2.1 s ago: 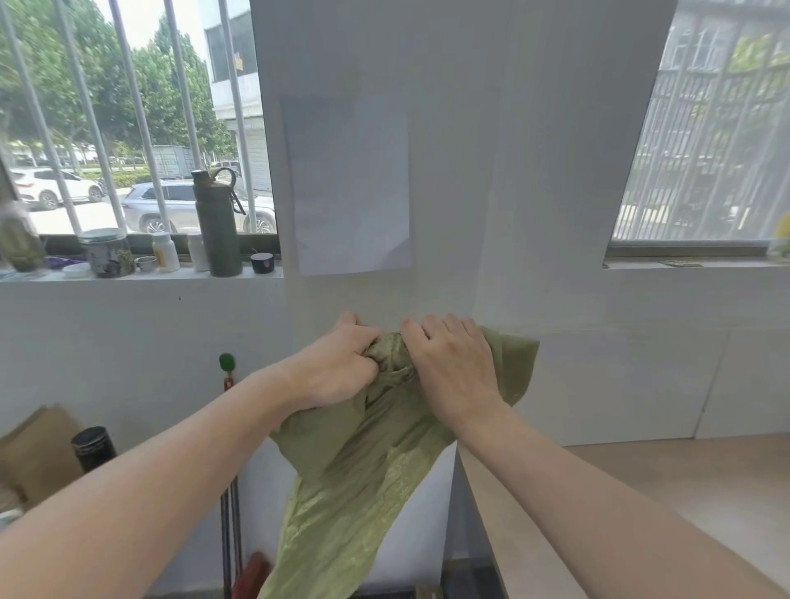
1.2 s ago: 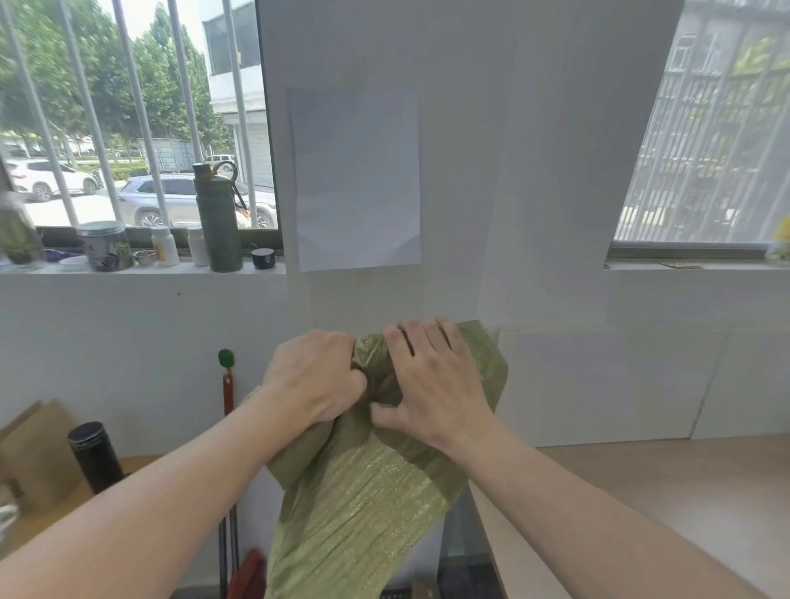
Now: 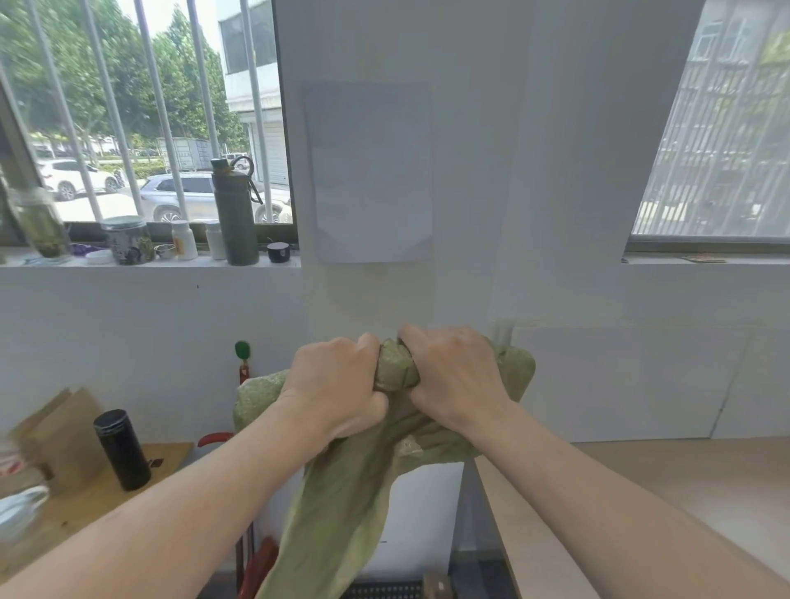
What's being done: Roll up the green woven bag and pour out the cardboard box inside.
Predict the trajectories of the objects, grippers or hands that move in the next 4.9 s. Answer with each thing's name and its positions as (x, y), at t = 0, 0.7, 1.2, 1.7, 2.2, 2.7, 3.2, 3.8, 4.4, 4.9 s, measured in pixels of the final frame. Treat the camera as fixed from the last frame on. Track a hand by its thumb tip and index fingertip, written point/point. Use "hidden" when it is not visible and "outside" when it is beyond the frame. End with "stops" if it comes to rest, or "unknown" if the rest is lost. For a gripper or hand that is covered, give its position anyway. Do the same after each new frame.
green woven bag: (377, 442) (381, 429) (384, 441) (351, 435) (388, 439) (378, 464) (358, 444) (398, 434) (392, 442) (373, 436)
left hand: (376, 383)/(365, 363) (376, 391)/(372, 373) (375, 381)/(370, 347) (352, 356)/(346, 354) (374, 398)/(365, 382) (370, 382)/(372, 356) (355, 359)/(346, 365) (396, 385)/(377, 376) (364, 386)/(373, 361) (374, 359)/(368, 360)
right hand: (424, 382)/(413, 356) (429, 348)/(424, 338) (416, 364)/(415, 361) (389, 383)/(397, 318) (434, 361)/(426, 358) (421, 366)/(425, 369) (388, 408)/(395, 320) (429, 363)/(424, 356) (414, 371)/(420, 363) (401, 395)/(400, 314)

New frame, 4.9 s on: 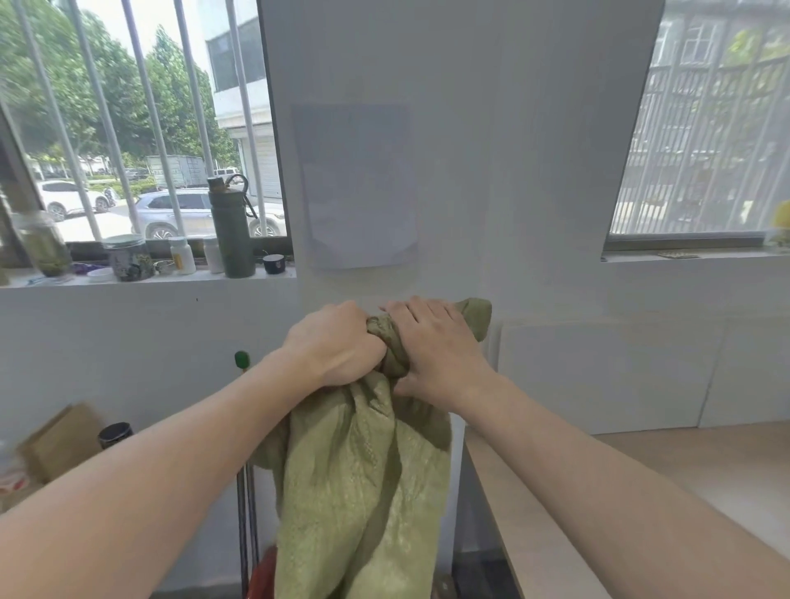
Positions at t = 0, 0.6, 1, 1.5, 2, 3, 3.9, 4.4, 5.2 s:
green woven bag: (368, 426) (383, 422) (379, 412) (365, 399) (388, 396) (344, 397) (379, 386) (357, 400) (372, 361)
left hand: (366, 355)/(361, 356) (397, 406)/(379, 325) (358, 367)/(362, 337) (364, 348)/(351, 346) (381, 394)/(387, 307) (363, 369)/(360, 365) (362, 364)/(374, 324) (382, 368)/(383, 361) (345, 360)/(346, 330)
right hand: (393, 388)/(389, 315) (414, 352)/(407, 343) (414, 361)/(406, 347) (408, 354)/(404, 308) (411, 353)/(413, 345) (415, 336)/(407, 322) (390, 384)/(394, 326) (431, 348)/(420, 324) (405, 360)/(398, 327)

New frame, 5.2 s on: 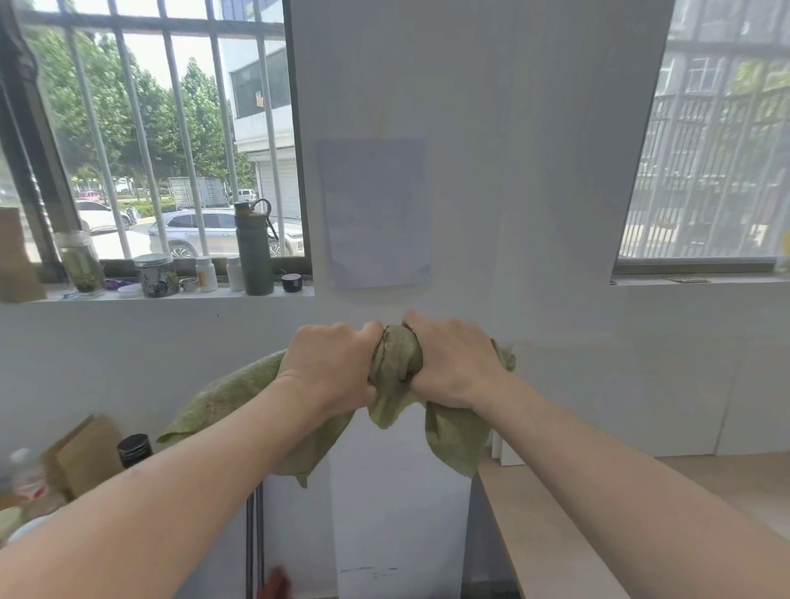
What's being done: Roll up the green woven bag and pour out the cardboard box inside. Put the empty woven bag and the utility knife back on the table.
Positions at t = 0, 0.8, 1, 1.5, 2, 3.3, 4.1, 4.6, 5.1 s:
green woven bag: (389, 377) (372, 385) (339, 406) (293, 522) outside outside outside outside outside
left hand: (364, 375)/(365, 347) (389, 426)/(371, 382) (324, 413)/(318, 376) (274, 522)/(258, 524) outside/(288, 569) outside outside outside outside
right hand: (420, 376)/(414, 344) (419, 377)/(402, 362) (372, 404)/(373, 393) (292, 542)/(300, 484) outside outside outside outside outside

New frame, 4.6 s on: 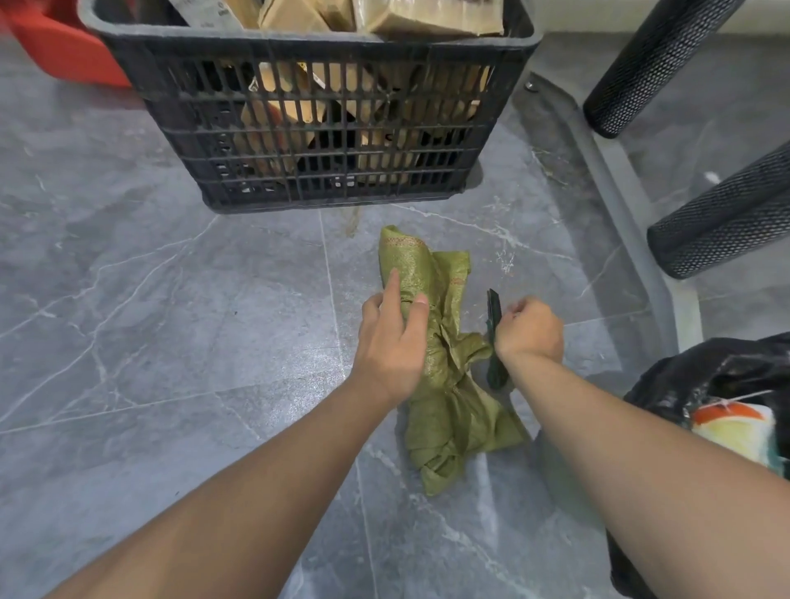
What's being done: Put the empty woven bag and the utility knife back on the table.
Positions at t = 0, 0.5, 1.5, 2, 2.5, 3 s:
right hand: (516, 309)/(513, 314) (487, 342)/(510, 346) unknown

